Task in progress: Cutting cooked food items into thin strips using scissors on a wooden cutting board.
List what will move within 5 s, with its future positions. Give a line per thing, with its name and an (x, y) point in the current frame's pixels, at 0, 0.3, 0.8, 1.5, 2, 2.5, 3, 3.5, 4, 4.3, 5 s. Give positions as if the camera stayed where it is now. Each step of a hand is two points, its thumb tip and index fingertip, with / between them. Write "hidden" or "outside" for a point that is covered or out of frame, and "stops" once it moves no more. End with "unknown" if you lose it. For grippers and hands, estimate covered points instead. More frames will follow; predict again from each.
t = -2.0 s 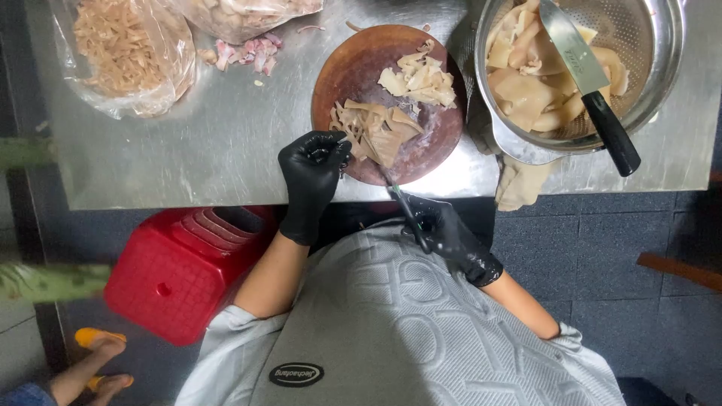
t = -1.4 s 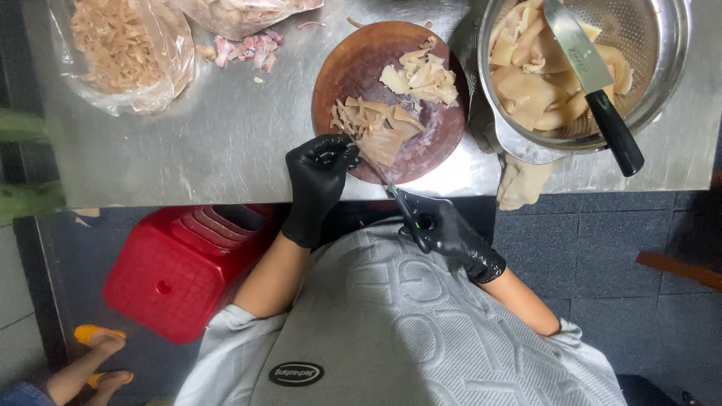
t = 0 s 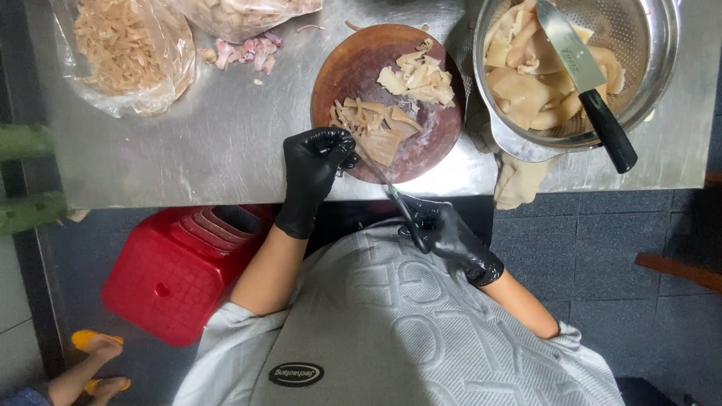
right hand: (396, 233)/(394, 218) (402, 235)/(391, 205) (391, 234)/(394, 225) (384, 232)/(390, 222) (387, 236)/(381, 209) (387, 234)/(382, 188) (389, 232)/(386, 210) (395, 228)/(389, 211) (397, 231)/(389, 191) (395, 228)/(389, 187) (387, 227)/(384, 204)

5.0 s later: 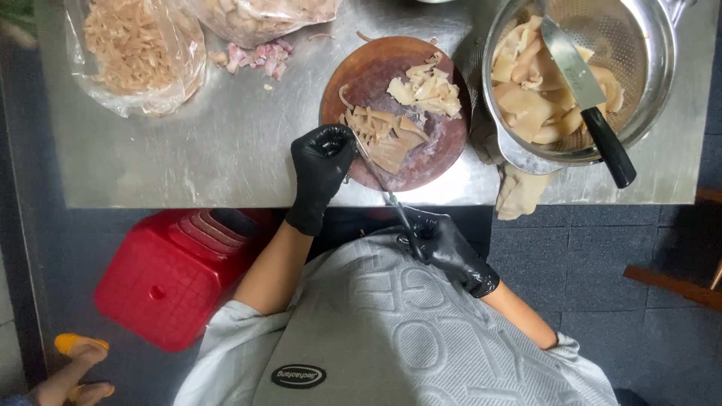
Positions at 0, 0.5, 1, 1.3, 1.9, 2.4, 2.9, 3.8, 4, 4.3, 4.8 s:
black-handled scissors: (391, 198) (394, 197) (395, 197) (395, 197) (394, 199) (395, 199) (395, 199) (423, 193) (439, 185) (454, 184) (452, 180)
bunch of thin tan meat strips: (360, 122) (360, 122) (360, 122) (360, 122) (360, 122) (360, 122) (360, 122) (360, 122) (360, 122) (360, 122) (375, 121)
left hand: (354, 141)/(352, 134) (359, 148)/(359, 139) (359, 148)/(361, 138) (355, 145)/(356, 136) (361, 153)/(362, 148) (358, 151)/(358, 144) (363, 155)/(360, 145) (344, 140)/(352, 138) (321, 127)/(332, 122) (348, 139)/(361, 118) (387, 144)/(392, 134)
right hand: (392, 235)/(390, 212) (393, 231)/(389, 212) (396, 228)/(387, 206) (404, 237)/(394, 205) (396, 236)/(391, 215) (400, 240)/(396, 208) (402, 239)/(397, 204) (419, 232)/(418, 191) (429, 228)/(432, 191) (443, 222)/(453, 184) (444, 222)/(450, 187)

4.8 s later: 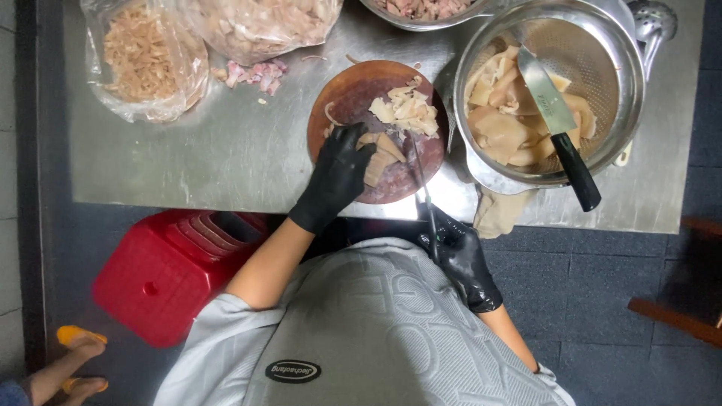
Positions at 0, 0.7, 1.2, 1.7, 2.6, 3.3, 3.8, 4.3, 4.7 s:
black-handled scissors: (426, 197) (435, 200) (414, 182) (417, 174) (442, 185) (450, 193) (444, 187) (450, 189) (449, 198)
bunch of thin tan meat strips: (355, 139) (340, 141) (345, 134) (339, 141) (340, 148) (261, 68) (141, 42) hidden hidden
broad tan slab of cooked meat: (371, 140) (371, 140) (371, 140) (351, 140) (367, 121) (382, 116) (378, 118) (390, 115) (392, 128)
left hand: (368, 160)/(374, 151) (352, 173)/(365, 143) (351, 156)/(366, 135) (340, 151)/(348, 146) (351, 154)/(341, 153) (269, 54)/(282, 64) (134, 9)/outside (274, 81)/(283, 67) (338, 167)/(355, 135)
right hand: (417, 238)/(425, 204) (413, 243)/(427, 200) (414, 226)/(427, 182) (437, 211)/(447, 182) (449, 231)/(453, 189) (457, 235)/(457, 197) (452, 233)/(453, 196) (447, 235)/(455, 195) (450, 247)/(455, 206)

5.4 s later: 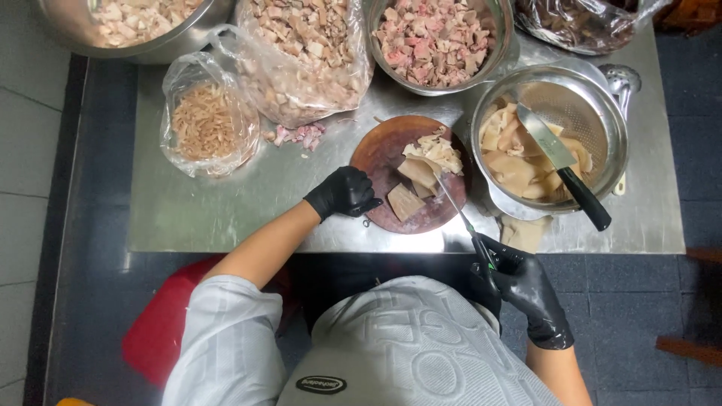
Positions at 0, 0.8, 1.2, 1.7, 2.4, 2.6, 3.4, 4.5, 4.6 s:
black-handled scissors: (469, 229) (459, 222) (462, 229) (464, 234) (427, 220) (428, 224) (421, 223) (406, 228) (406, 228)
broad tan slab of cooked meat: (417, 171) (411, 171) (415, 176) (417, 180) (374, 171) (374, 178) (387, 189) (376, 206) (374, 205)
curved thin meat strip: (367, 186) (352, 117) (372, 110) (364, 109) (203, 129) hidden hidden hidden hidden
short thin meat strip: (378, 120) (378, 120) (380, 115) (371, 112) (205, 128) hidden hidden hidden hidden
left hand: (378, 202)/(362, 198) (357, 125)/(363, 121) (369, 117)/(372, 119) (361, 120)/(363, 119) (214, 127)/(204, 130) (271, 149)/(259, 131) (379, 183)/(380, 175) (368, 194)/(372, 191) (367, 192)/(371, 191)
right hand: (474, 272)/(472, 240) (463, 258)/(463, 226) (466, 263)/(463, 235) (469, 270)/(468, 235) (438, 257)/(434, 222) (438, 259)/(434, 224) (429, 267)/(423, 222) (406, 269)/(405, 247) (405, 267)/(406, 249)

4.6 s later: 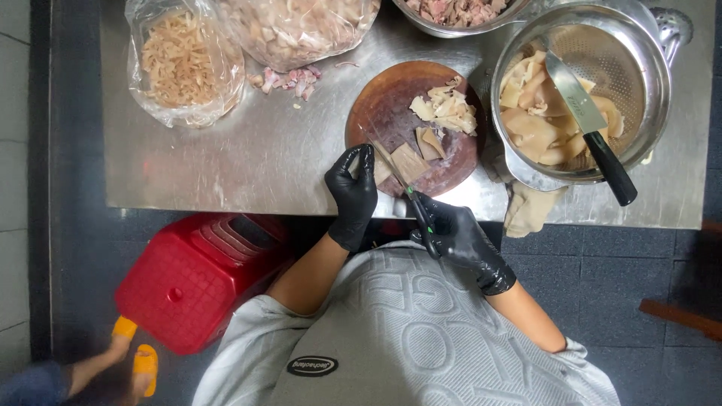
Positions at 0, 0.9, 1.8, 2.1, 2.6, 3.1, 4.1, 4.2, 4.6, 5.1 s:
broad tan slab of cooked meat: (376, 166) (371, 161) (369, 160) (362, 151) (370, 159) stops
left hand: (368, 151)/(373, 150) (372, 152)/(365, 147) (367, 146)/(369, 146) (361, 139)/(362, 139) (371, 148)/(368, 145) stops
right hand: (407, 236)/(408, 217) (410, 244)/(401, 208) (408, 236)/(406, 203) (405, 233)/(404, 206) (397, 233)/(396, 216) (397, 241)/(395, 224) (405, 234)/(404, 206) (407, 236)/(403, 223) (388, 230)/(390, 222) (392, 234)/(392, 217)

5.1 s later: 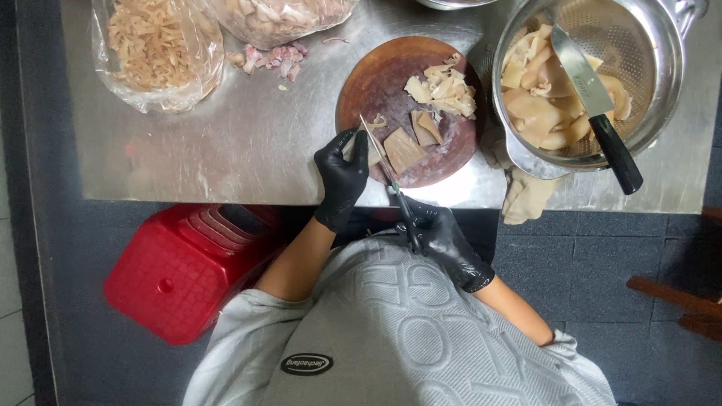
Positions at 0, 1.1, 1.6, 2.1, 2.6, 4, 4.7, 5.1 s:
left hand: (366, 133)/(366, 131) (365, 140)/(365, 134) (363, 132)/(366, 131) (359, 134)/(364, 132) (373, 148)/(370, 136) (367, 150)/(364, 143) (366, 141)/(367, 142) (364, 139)/(362, 133)
right hand: (387, 223)/(387, 206) (406, 221)/(403, 211) (402, 229)/(399, 223) (388, 226)/(383, 207) (396, 219)/(396, 208) (386, 230)/(388, 203) (403, 234)/(399, 228) (383, 223)/(381, 216)

